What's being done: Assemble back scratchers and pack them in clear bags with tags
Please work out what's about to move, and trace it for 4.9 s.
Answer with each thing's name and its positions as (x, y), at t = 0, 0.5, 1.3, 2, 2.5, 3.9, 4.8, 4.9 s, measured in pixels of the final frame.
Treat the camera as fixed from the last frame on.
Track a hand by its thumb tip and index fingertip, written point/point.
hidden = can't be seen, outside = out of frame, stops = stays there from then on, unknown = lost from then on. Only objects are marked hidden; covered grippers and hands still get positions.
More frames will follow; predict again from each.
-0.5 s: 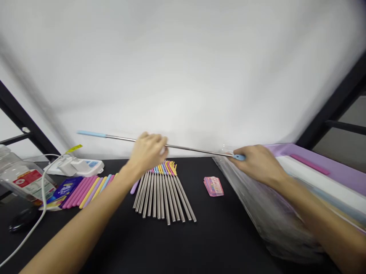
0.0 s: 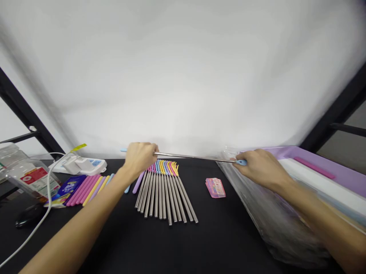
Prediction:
blue telescopic back scratcher: (189, 157) (195, 157) (192, 157) (181, 150) (172, 145) (192, 160) (204, 166) (204, 169)
left hand: (158, 150)/(156, 154) (160, 158)/(161, 161) (189, 160)/(188, 155) (170, 150)/(168, 148) (153, 138)/(150, 139) (184, 160)/(185, 159) (197, 171)/(198, 172) (198, 172)/(198, 173)
right hand: (232, 161)/(231, 161) (226, 156)/(223, 157) (196, 161)/(207, 165) (210, 157)/(221, 167) (224, 164)/(236, 164) (203, 163)/(212, 170) (240, 166)/(251, 169) (248, 174)/(254, 172)

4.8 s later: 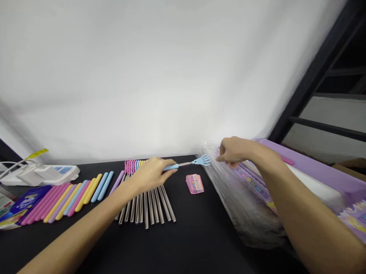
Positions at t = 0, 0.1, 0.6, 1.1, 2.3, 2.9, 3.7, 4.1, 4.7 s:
blue telescopic back scratcher: (182, 164) (182, 167) (179, 167) (169, 166) (165, 163) (166, 159) (167, 155) (175, 151) (181, 148)
clear plastic bag: hidden hidden (221, 168) (195, 141) (207, 118) (210, 121) (208, 133) (201, 135) (204, 125)
left hand: (175, 170)/(177, 170) (176, 171)/(177, 172) (173, 171)/(173, 172) (162, 170)/(163, 173) (159, 167)/(159, 167) (160, 166)/(158, 166) (165, 165)/(163, 164) (169, 164)/(174, 152) (176, 164)/(177, 161)
right hand: (216, 161)/(225, 163) (223, 168)/(228, 166) (210, 153)/(212, 156) (198, 151)/(195, 146) (197, 128)/(203, 133) (200, 125)/(205, 132) (197, 129)/(203, 133) (190, 136)/(188, 138) (186, 141)/(187, 142)

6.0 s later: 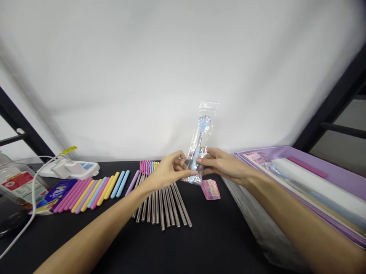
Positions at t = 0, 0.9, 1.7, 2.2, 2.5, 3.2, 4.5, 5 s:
blue telescopic back scratcher: (198, 148) (194, 207) (196, 218) (197, 219) (196, 219) (197, 224) stops
clear plastic bag: (201, 141) (198, 213) (199, 219) stops
pink paper tag: (212, 190) (212, 190) (214, 192) (213, 192) (213, 189) (209, 175) (197, 157) (195, 159)
left hand: (197, 174)/(185, 166) (186, 164)/(181, 145) (191, 177)/(190, 155) (191, 178)/(191, 157) (191, 179)/(191, 156) (193, 183)/(195, 158) (198, 184)/(193, 145) (199, 182)/(191, 145)
right hand: (193, 160)/(188, 157) (203, 181)/(208, 179) (220, 197)/(214, 180) (221, 206)/(212, 185) (220, 200)/(211, 182) (214, 185)/(205, 170) (196, 157)/(204, 157) (198, 156)/(199, 162)

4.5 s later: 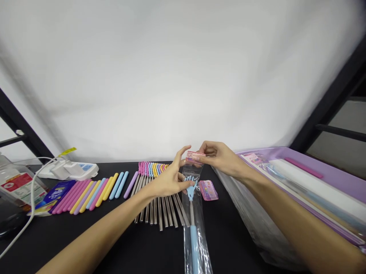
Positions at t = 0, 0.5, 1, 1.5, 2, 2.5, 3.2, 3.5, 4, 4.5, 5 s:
blue telescopic back scratcher: (193, 227) (194, 226) (194, 228) (194, 229) (193, 229) (192, 229) (192, 227) (194, 224) (203, 205) (299, 167) (312, 189)
clear plastic bag: (195, 221) (197, 221) (196, 221) (195, 221) (195, 220) (194, 220) (194, 219) (196, 218) (206, 207) (299, 167) (312, 189)
pink paper tag: (195, 158) (193, 160) (194, 159) (197, 160) (195, 157) (194, 163) (193, 166) (192, 164) (179, 149) (244, 129) (257, 153)
left hand: (196, 184)/(191, 146) (196, 183)/(189, 146) (199, 186)/(190, 147) (199, 187)/(191, 148) (198, 185)/(190, 147) (198, 185)/(190, 147) (199, 184)/(189, 146) (197, 180)/(187, 146) (188, 161)/(176, 140) (240, 165)/(238, 157) (262, 179)/(266, 178)
right hand: (194, 158)/(201, 158) (196, 157)/(197, 163) (195, 152)/(194, 156) (197, 154)/(197, 154) (198, 154)/(205, 154) (196, 160)/(196, 149) (196, 158)/(194, 151) (198, 156)/(197, 160) (192, 178)/(202, 172) (270, 160)/(269, 150) (279, 172)/(279, 164)

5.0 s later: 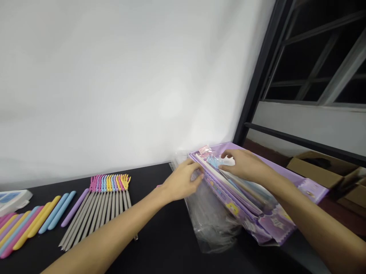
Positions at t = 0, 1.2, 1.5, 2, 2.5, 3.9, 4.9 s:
blue telescopic back scratcher: (234, 178) (207, 167) stops
clear plastic bag: (234, 178) (205, 166) stops
metal rod with yellow claw: hidden (133, 211) (118, 204) (74, 214) (129, 150) (120, 169) (122, 168)
yellow handle grip: (45, 216) (45, 216) (45, 216) (45, 219) (79, 193) (101, 171) (49, 170)
left hand: (203, 176)/(207, 174) (65, 195)/(81, 192) (38, 207)/(55, 201) (52, 202)/(53, 200) (90, 187)/(98, 181) (111, 171)/(114, 171) (112, 172)/(115, 174)
right hand: (221, 166)/(222, 158) (129, 201)/(129, 189) (107, 189)/(112, 175) (69, 194)/(71, 195) (126, 145)/(133, 144) (120, 167)/(129, 169) (122, 170)/(131, 178)

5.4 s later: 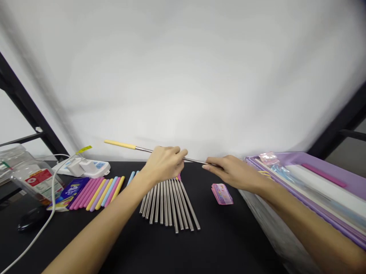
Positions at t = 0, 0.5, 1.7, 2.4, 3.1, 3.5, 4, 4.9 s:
metal rod with yellow claw: (192, 161) (179, 149) (199, 157) (203, 165) (191, 156) (179, 154) (191, 155) (205, 158)
yellow handle grip: (120, 145) (86, 132) (155, 152) (191, 165) (117, 144) (90, 138) (117, 145) (179, 158)
left hand: (176, 158)/(175, 156) (178, 149)/(174, 150) (164, 149)/(161, 152) (194, 166)/(196, 166) (177, 155)/(178, 153) (175, 155)/(173, 153) (166, 147)/(164, 150) (184, 161)/(179, 166)
right hand: (209, 166)/(218, 174) (222, 162)/(243, 169) (230, 164)/(243, 170) (205, 168)/(216, 174) (221, 162)/(233, 169) (229, 165)/(241, 171) (230, 164)/(247, 168) (223, 161)/(232, 164)

